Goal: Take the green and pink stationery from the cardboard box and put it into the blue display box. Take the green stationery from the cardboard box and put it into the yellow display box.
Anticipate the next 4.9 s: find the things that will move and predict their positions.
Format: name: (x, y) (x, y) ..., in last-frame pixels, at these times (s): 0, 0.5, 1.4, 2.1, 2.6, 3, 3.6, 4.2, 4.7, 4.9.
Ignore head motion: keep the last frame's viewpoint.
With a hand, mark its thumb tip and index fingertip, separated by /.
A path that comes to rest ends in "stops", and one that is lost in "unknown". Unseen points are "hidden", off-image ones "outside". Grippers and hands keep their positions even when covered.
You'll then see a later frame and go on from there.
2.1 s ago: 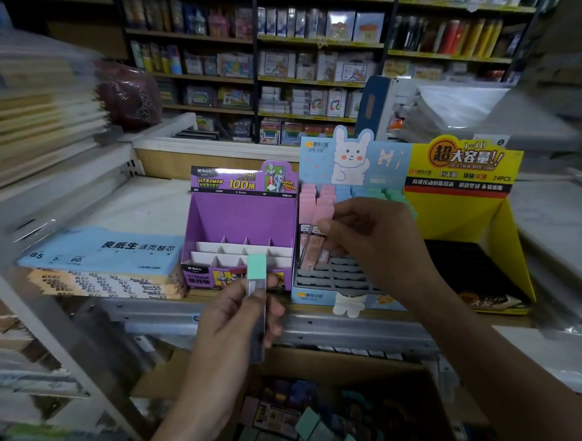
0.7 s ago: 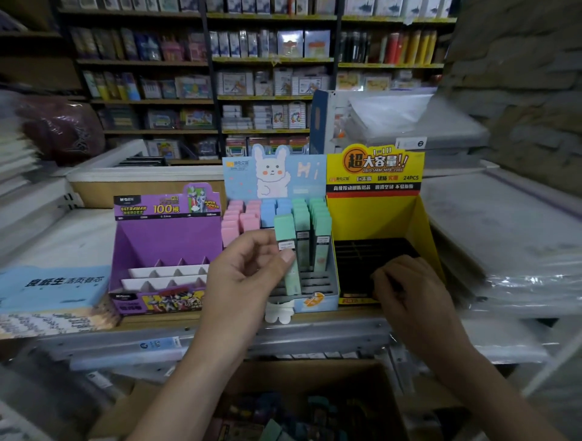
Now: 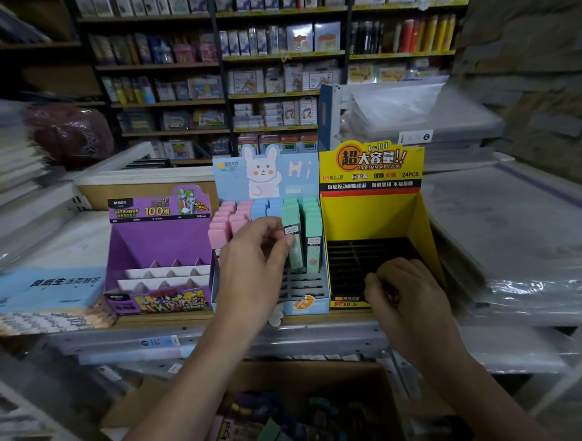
slim green pencil lead case: (293, 236) (295, 239) (295, 245) (301, 245) stops
left hand: (288, 234)/(285, 226) (290, 238)/(286, 228) (291, 249)/(290, 244) (248, 314)/(254, 306) (223, 430)/(229, 414) outside outside outside outside outside
right hand: (373, 279)/(376, 296) (370, 279)/(376, 296) (371, 279)/(376, 296) (358, 307)/(350, 315) (332, 420)/(330, 425) outside outside outside outside/(316, 436) outside

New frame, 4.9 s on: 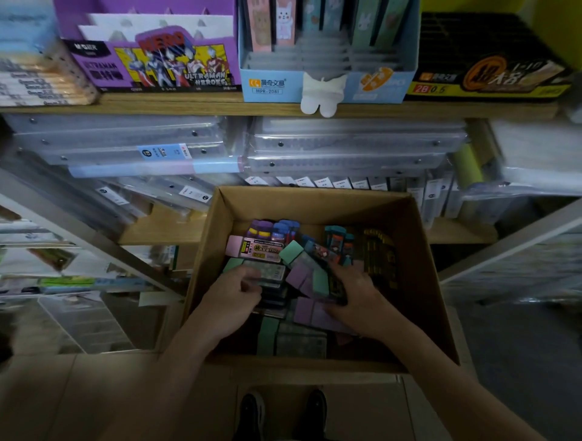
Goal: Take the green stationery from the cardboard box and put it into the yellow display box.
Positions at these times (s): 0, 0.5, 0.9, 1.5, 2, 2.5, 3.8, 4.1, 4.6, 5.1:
wide green lead case with yellow label: (327, 284) (335, 303) (342, 287) (342, 287) (337, 284) (323, 280) (343, 244) (346, 232) (338, 242) (348, 174)
wide green floral lead case: hidden (309, 276) (309, 276) (309, 276) (309, 276) (299, 277) (313, 248) (312, 236) (294, 233) (249, 190)
wide green floral lead case: (296, 256) (296, 256) (296, 256) (296, 256) (296, 256) (297, 258) (313, 205) (316, 184) (270, 201) (211, 158)
left hand: (257, 289)/(263, 271) (295, 284)/(300, 257) (280, 282)/(288, 267) (282, 313)/(288, 297) (284, 316)/(290, 299) (298, 311)/(301, 300) (306, 245)/(303, 238) (310, 230)/(319, 216) (295, 224)/(299, 205) (241, 176)/(250, 158)
right hand: (325, 303)/(328, 256) (334, 319)/(330, 289) (361, 281)/(354, 259) (347, 296)/(347, 275) (333, 303)/(337, 285) (323, 299)/(328, 275) (325, 239)/(323, 218) (328, 221)/(324, 203) (321, 218)/(313, 204) (346, 148)/(338, 140)

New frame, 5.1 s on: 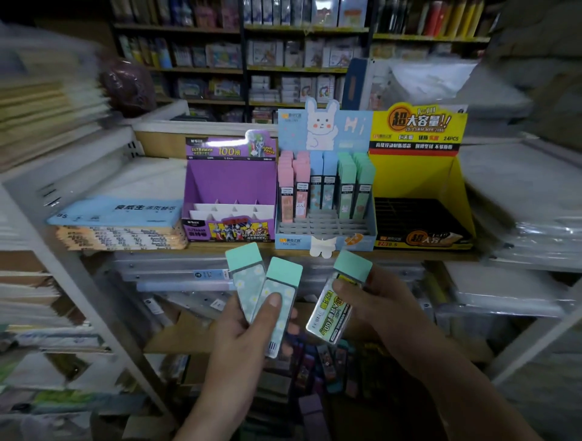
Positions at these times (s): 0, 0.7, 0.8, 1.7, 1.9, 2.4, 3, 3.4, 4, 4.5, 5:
wide green lead case with yellow label: (338, 297) (405, 236) (421, 223) (410, 155) (406, 158) (400, 161) (393, 168) (404, 160) stops
wide green floral lead case: (276, 306) (336, 257) (345, 248) (354, 209) (354, 209) (354, 210) (357, 209) (364, 208) (389, 207) (417, 168) (399, 169)
wide green floral lead case: (248, 282) (306, 237) (312, 229) (319, 198) (319, 198) (319, 200) (320, 198) (322, 199) (346, 199) (329, 204) (326, 204)
left hand: (275, 298)/(279, 286) (334, 257)/(342, 242) (342, 250)/(351, 234) (351, 206)/(350, 199) (352, 206)/(350, 200) (352, 205)/(349, 199) (354, 205)/(350, 197) (358, 211)/(360, 195) (388, 210)/(382, 194) (347, 201)/(358, 195) (343, 201)/(351, 200)
right hand: (336, 281)/(331, 277) (400, 235)/(394, 241) (415, 221)/(409, 235) (406, 161)/(409, 159) (401, 164)/(401, 158) (397, 165)/(401, 166) (390, 173)/(395, 179) (412, 167)/(408, 167) (398, 196)/(399, 204) (432, 155)/(429, 155) (411, 160)/(406, 157)

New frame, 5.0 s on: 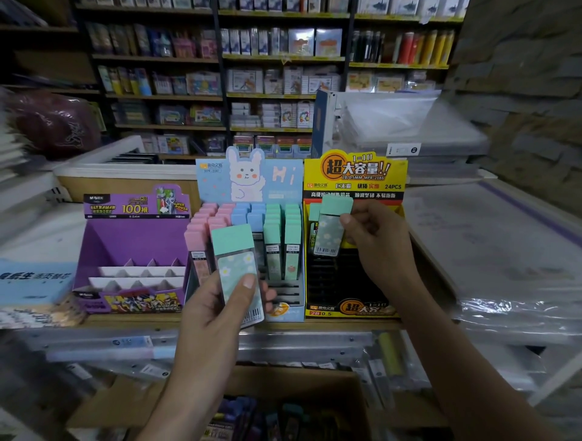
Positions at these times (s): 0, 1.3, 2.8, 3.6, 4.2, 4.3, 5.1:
wide green floral lead case: (332, 225) (321, 236) (318, 213) stops
wide green floral lead case: (238, 275) (246, 272) (324, 219) (320, 236) (325, 233) (325, 232) (321, 241)
left hand: (247, 279)/(261, 274) (256, 278)/(266, 268) (340, 205)/(340, 188) (329, 219)/(334, 204) (329, 219)/(336, 197) (320, 223)/(328, 207) outside
right hand: (346, 215)/(342, 211) (331, 226)/(335, 233) (471, 264)/(461, 268) (475, 266)/(461, 269) (476, 265)/(463, 268) (474, 261)/(461, 261) outside

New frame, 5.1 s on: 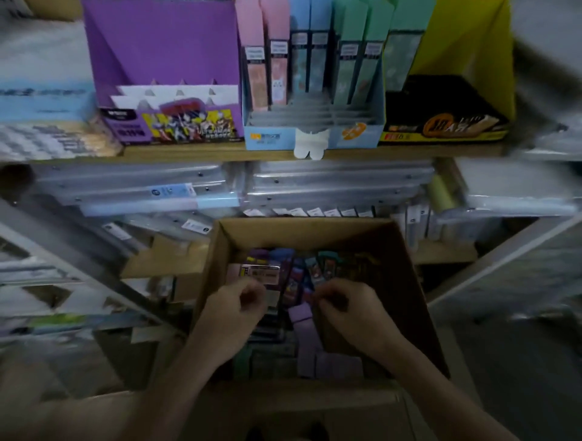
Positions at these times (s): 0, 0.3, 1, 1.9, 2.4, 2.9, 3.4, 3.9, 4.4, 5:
wide green floral lead case: (271, 299) (271, 299) (257, 296) (259, 295) (282, 265) (306, 237) (423, 163) outside outside outside
wide green floral lead case: hidden hidden (259, 308) (266, 308) (283, 277) (295, 255) (352, 207) (411, 130) (381, 83) (370, 79)
wide green lead case with yellow label: hidden hidden hidden hidden (277, 285) (284, 260) (321, 202) (353, 139) (325, 82) (316, 78)
left hand: (267, 296)/(270, 296) (258, 313)/(251, 291) (250, 311)/(265, 300) (258, 307)/(261, 292) (283, 272)/(276, 265) (297, 244)/(306, 233) (357, 200)/(362, 195) (387, 145)/(399, 126) (364, 98)/(372, 90) (354, 89)/(357, 87)
right hand: (321, 301)/(313, 299) (289, 314)/(281, 308) (277, 299)/(283, 300) (279, 303)/(285, 296) (307, 280)/(304, 272) (314, 283)/(303, 267) (384, 196)/(388, 218) (436, 139)/(417, 159) (471, 17)/(477, 8) (428, 34)/(428, 27)

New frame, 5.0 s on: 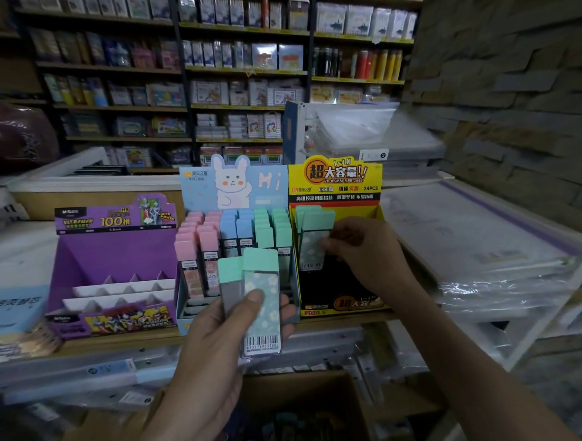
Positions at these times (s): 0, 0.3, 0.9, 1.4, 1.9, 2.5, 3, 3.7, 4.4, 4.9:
wide green floral lead case: (262, 301) (266, 299) (275, 296) (307, 278) (332, 238) (316, 248) (314, 253) (322, 220) stops
wide green lead case with yellow label: (232, 287) (235, 286) (244, 287) (257, 304) (234, 307) (230, 310) (242, 301) (290, 240) (320, 249) (319, 257)
left hand: (258, 298)/(269, 285) (265, 297)/(274, 283) (274, 293)/(281, 282) (262, 281)/(283, 280) (234, 281)/(264, 282) (215, 282)/(262, 279) (241, 299)/(245, 286) (290, 243)/(284, 233) (315, 247)/(313, 252) (311, 252)/(306, 246)
right hand: (324, 238)/(322, 234) (320, 247)/(327, 243) (329, 241)/(331, 244) (322, 259)/(319, 268) (345, 230)/(342, 224) (331, 237)/(324, 236) (324, 247)/(326, 251) (428, 230)/(425, 236) (431, 244)/(429, 248) (429, 243)/(427, 249)

